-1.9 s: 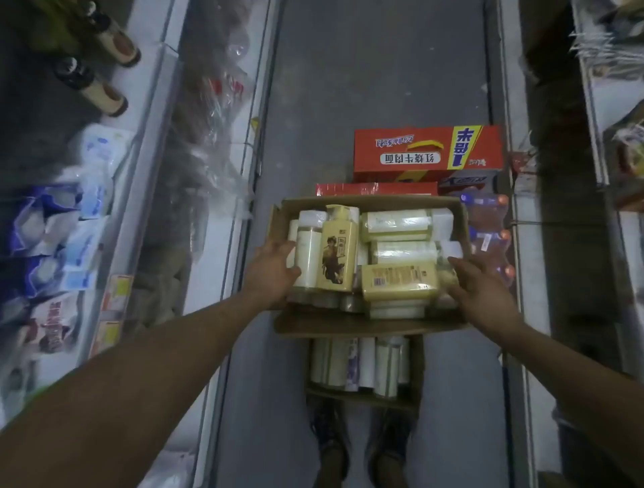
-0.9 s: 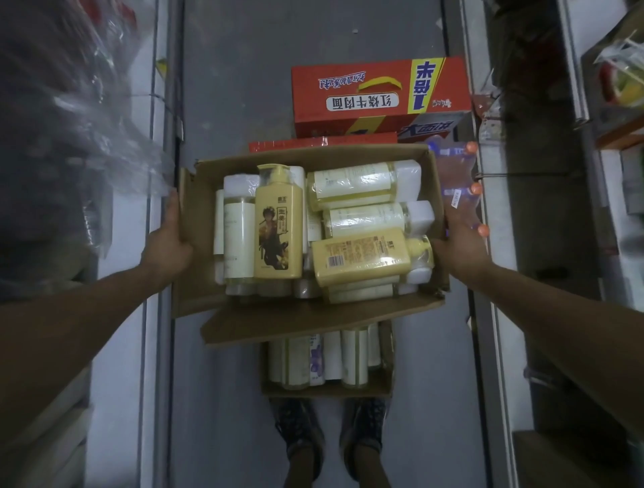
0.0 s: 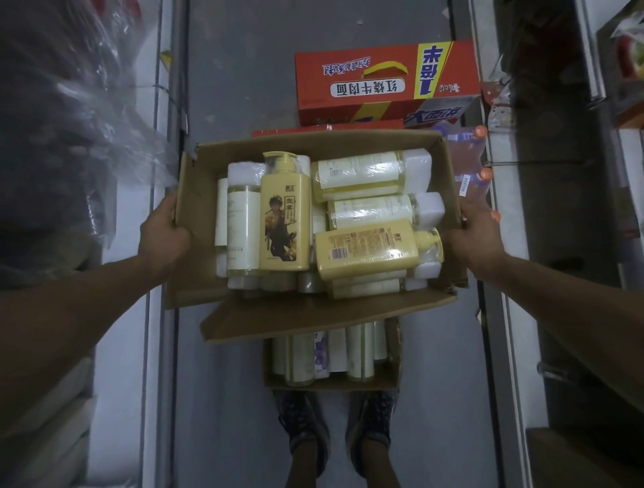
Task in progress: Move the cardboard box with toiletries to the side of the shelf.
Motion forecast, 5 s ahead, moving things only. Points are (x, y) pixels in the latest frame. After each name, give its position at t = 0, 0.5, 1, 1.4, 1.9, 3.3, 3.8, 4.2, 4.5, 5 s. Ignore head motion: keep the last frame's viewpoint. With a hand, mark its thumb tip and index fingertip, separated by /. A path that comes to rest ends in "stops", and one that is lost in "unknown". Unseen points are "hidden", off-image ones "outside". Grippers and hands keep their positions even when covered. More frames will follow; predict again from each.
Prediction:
large cardboard box of toiletries: (320, 227) (329, 252) (354, 315) (399, 470) hidden hidden hidden hidden hidden hidden
left hand: (192, 225)/(188, 196) (175, 241)/(189, 219) (153, 297)/(164, 271) (32, 420)/(66, 360) unknown
right hand: (445, 231)/(442, 218) (456, 263)/(457, 257) (514, 311)/(510, 305) outside unknown

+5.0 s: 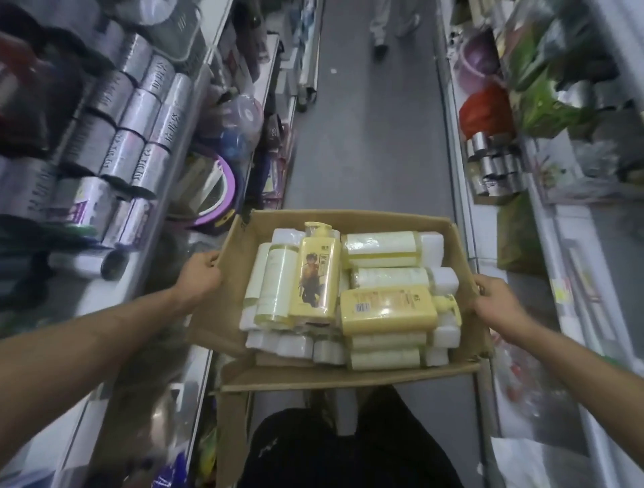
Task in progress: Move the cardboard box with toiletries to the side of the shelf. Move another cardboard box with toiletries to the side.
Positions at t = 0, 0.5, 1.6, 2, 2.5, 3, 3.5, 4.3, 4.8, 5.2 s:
large cardboard box of toiletries: (344, 299) (377, 185) (362, 50) (346, 50) (334, 76) (321, 121) (317, 144) (322, 146) (327, 125) (327, 125)
left hand: (222, 274)/(234, 266) (272, 166)/(283, 161) (290, 70)/(291, 69) (296, 83)/(294, 81) (316, 121)/(314, 111) (312, 161)/(305, 158) (309, 184)/(303, 184) (312, 177)/(309, 183) (317, 133)/(306, 144) (320, 72)/(303, 85)
right hand: (467, 310)/(459, 298) (477, 190)/(472, 186) (421, 27)/(419, 27) (386, 18)/(384, 20) (343, 44)/(344, 44) (325, 86)/(320, 90) (321, 112)/(316, 114) (321, 115)/(321, 117) (314, 93)/(304, 102) (321, 52)/(304, 63)

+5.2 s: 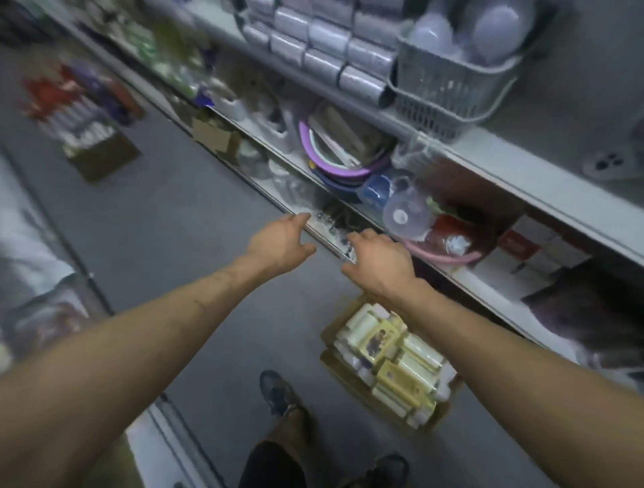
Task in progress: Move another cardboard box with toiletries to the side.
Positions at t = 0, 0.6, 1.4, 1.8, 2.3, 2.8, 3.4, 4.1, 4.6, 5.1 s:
small cardboard box of toiletries: (101, 151) (101, 151) (101, 151) (101, 151) (101, 151) (101, 151) (101, 151) (98, 151) (87, 138) (33, 70)
yellow bottle with white cap: hidden hidden (66, 142) (66, 142) (66, 142) (66, 142) (66, 142) (66, 142) (55, 131) outside
yellow bottle with white cap: hidden hidden (95, 132) (95, 132) (95, 132) (95, 132) (95, 132) (95, 132) (82, 118) (24, 43)
left hand: (314, 244)/(308, 212) outside outside outside outside outside (40, 136)/(38, 137) (57, 147)/(55, 150) (41, 134)/(41, 135) outside
right hand: (342, 264)/(349, 240) outside outside outside outside/(1, 36) (26, 66)/(28, 66) (85, 111)/(88, 109) (102, 124)/(106, 123) (91, 108)/(95, 109) (40, 35)/(42, 35)

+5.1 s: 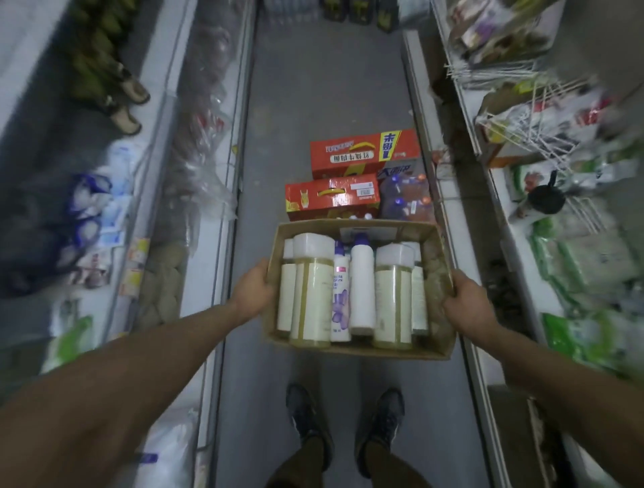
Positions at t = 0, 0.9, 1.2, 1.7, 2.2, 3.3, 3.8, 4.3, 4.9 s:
small cardboard box of toiletries: (359, 289) outside outside hidden hidden hidden hidden outside outside
yellow bottle with white cap: (313, 291) (416, 487) outside hidden hidden hidden hidden outside outside
yellow bottle with white cap: (392, 297) outside outside hidden hidden hidden hidden hidden outside
left hand: (282, 277)/(283, 268) (378, 405)/(394, 411) outside unknown
right hand: (435, 289)/(435, 280) outside outside unknown

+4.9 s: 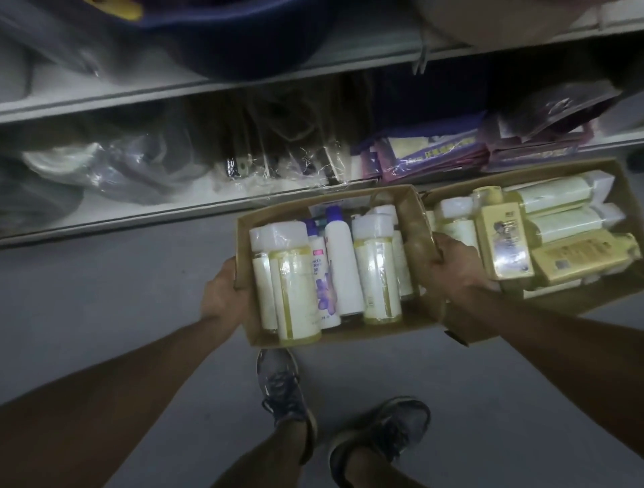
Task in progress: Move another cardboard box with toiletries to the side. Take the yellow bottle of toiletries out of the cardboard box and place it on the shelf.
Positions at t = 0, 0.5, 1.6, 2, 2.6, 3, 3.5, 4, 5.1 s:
yellow bottle with white cap: (294, 283) (298, 279) (293, 276) (296, 277) (299, 275) (310, 270) (308, 263) (344, 241) (429, 256)
yellow bottle with white cap: (377, 269) (363, 268) (351, 263) (356, 272) (356, 272) (356, 272) (356, 272) (356, 272) (369, 250)
left hand: (246, 275)/(242, 259) (264, 273)/(258, 258) (262, 325)/(259, 301) (291, 309)/(276, 290) (315, 291)/(284, 276) (321, 295)/(302, 266) (321, 309)/(295, 253) (354, 301)/(325, 232) (386, 256)/(349, 238)
right hand: (429, 258)/(425, 245) (409, 257)/(408, 253) (382, 292)/(368, 270) (328, 276)/(331, 250) (321, 266)/(323, 251) (301, 262)/(316, 235) (304, 254)/(314, 213) (335, 280)/(342, 215) (415, 269)/(432, 247)

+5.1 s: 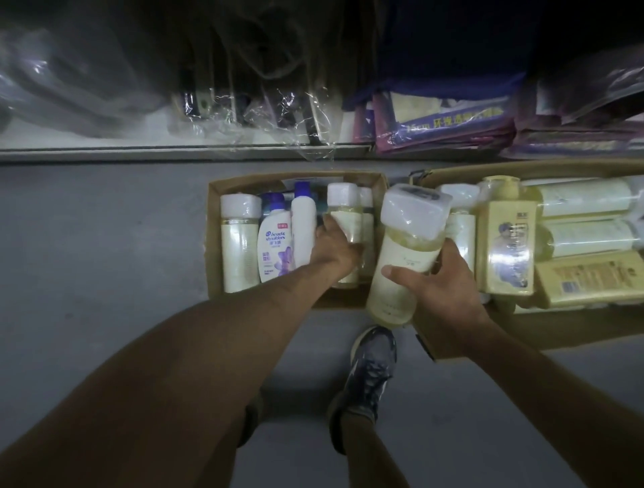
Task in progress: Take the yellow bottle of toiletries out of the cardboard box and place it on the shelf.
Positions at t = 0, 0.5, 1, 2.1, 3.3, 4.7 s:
yellow bottle with white cap: (406, 256) (406, 261) (427, 249) hidden hidden hidden
yellow bottle with white cap: (345, 231) (350, 244) (242, 218) hidden hidden hidden
left hand: (363, 242)/(324, 213) (367, 247)/(338, 219) (262, 240)/(214, 174) unknown
right hand: (384, 269)/(414, 243) (386, 273)/(414, 246) (388, 283)/(437, 220) unknown

